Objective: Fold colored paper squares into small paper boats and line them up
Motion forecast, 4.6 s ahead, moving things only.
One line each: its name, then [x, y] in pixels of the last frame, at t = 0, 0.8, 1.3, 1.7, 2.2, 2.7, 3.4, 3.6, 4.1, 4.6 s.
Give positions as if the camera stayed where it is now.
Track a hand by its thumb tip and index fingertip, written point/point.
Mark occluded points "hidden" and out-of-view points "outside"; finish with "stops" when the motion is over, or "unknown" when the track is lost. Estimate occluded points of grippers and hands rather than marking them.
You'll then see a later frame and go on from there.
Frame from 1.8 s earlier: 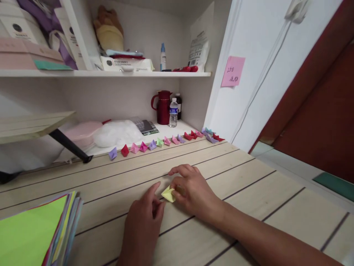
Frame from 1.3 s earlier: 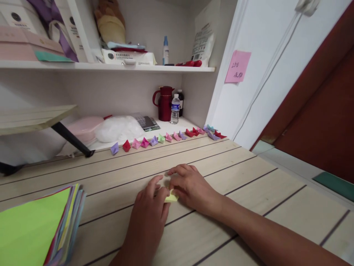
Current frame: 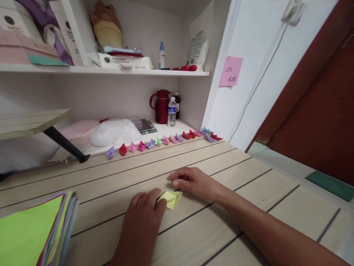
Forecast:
left hand: [153, 206]/[164, 202] [158, 206]/[164, 205] [156, 203]/[162, 205] [155, 202]/[160, 205] [158, 205]/[163, 209] [162, 206]/[167, 213] [163, 208]/[166, 210] [164, 208]/[165, 210] [160, 208]/[165, 208] [155, 208]/[162, 194]
right hand: [173, 184]/[170, 183] [174, 186]/[170, 184] [177, 195]/[174, 195] [172, 191]/[173, 192] [172, 198]/[166, 198] [173, 201]/[170, 205] [176, 201]/[174, 205] [174, 204]/[175, 206] [184, 192]/[177, 185] [184, 196]/[178, 189]

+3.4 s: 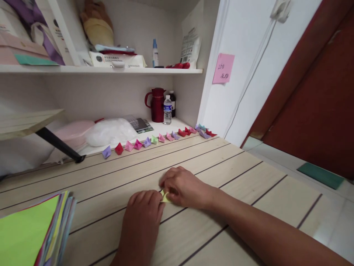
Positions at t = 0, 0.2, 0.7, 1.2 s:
left hand: [159, 203]/[162, 204] [160, 203]/[161, 205] [156, 203]/[161, 203] [152, 203]/[158, 189]
right hand: [171, 195]/[169, 199] [169, 198]/[170, 200] [179, 186]/[172, 180] [179, 190]/[173, 184]

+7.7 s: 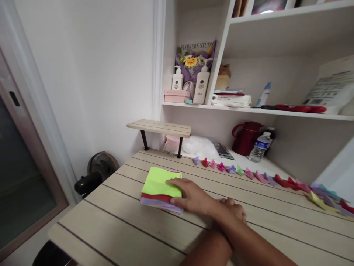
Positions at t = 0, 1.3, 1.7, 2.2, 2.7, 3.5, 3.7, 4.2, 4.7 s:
lime green paper square: [162, 183] [206, 166] [241, 168] outside outside outside outside outside outside
left hand: [249, 225]/[243, 215] [255, 218]/[248, 208] [253, 214]/[245, 202] [244, 204]/[237, 197] [238, 201]/[230, 192] outside outside outside/[248, 254] outside
right hand: [170, 203]/[166, 182] [221, 167]/[219, 167] [263, 181]/[256, 177] outside outside outside outside outside outside

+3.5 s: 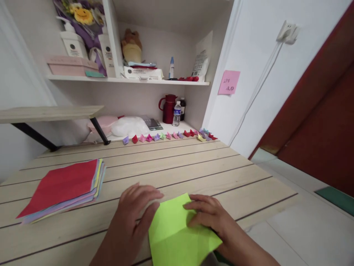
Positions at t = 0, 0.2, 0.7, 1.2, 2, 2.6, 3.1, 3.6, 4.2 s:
lime green paper square: [178, 233] [181, 240] [176, 219] [171, 218] [171, 232] [166, 229] [164, 229] [165, 226] [166, 232]
left hand: [158, 206]/[164, 199] [159, 252]/[162, 226] [148, 235]/[141, 202] [149, 230]/[154, 206] outside/[173, 248] outside/[170, 242] [165, 264]/[173, 234] [172, 260]/[171, 232] outside/[160, 242]
right hand: [202, 233]/[190, 228] [203, 245]/[188, 229] [200, 221]/[194, 195] [197, 217]/[187, 197] [193, 230]/[188, 230] [178, 211]/[182, 211] [179, 204]/[179, 201] [200, 245]/[188, 211] outside/[177, 240]

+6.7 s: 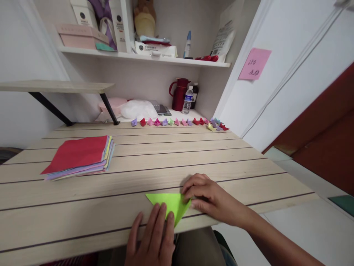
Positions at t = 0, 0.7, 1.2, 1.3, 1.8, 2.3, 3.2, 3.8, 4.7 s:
lime green paper square: [170, 205] [169, 205] [168, 202] [168, 202] [166, 202] [165, 204] [174, 234] [179, 220] [181, 224]
right hand: [188, 205]/[184, 205] [176, 195]/[183, 195] [183, 261]/[173, 216] [187, 258]/[179, 209] [180, 244]/[168, 203] [180, 236]/[169, 208] [179, 211]/[180, 211] [196, 211]/[179, 190] [196, 248]/[180, 188]

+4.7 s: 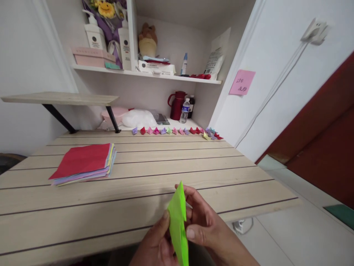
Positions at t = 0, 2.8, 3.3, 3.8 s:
lime green paper square: [179, 224] [180, 222] [192, 219] [173, 220]
right hand: [190, 239]/[177, 192] [175, 225]/[177, 191] [184, 213]/[191, 211] [190, 221]/[180, 211]

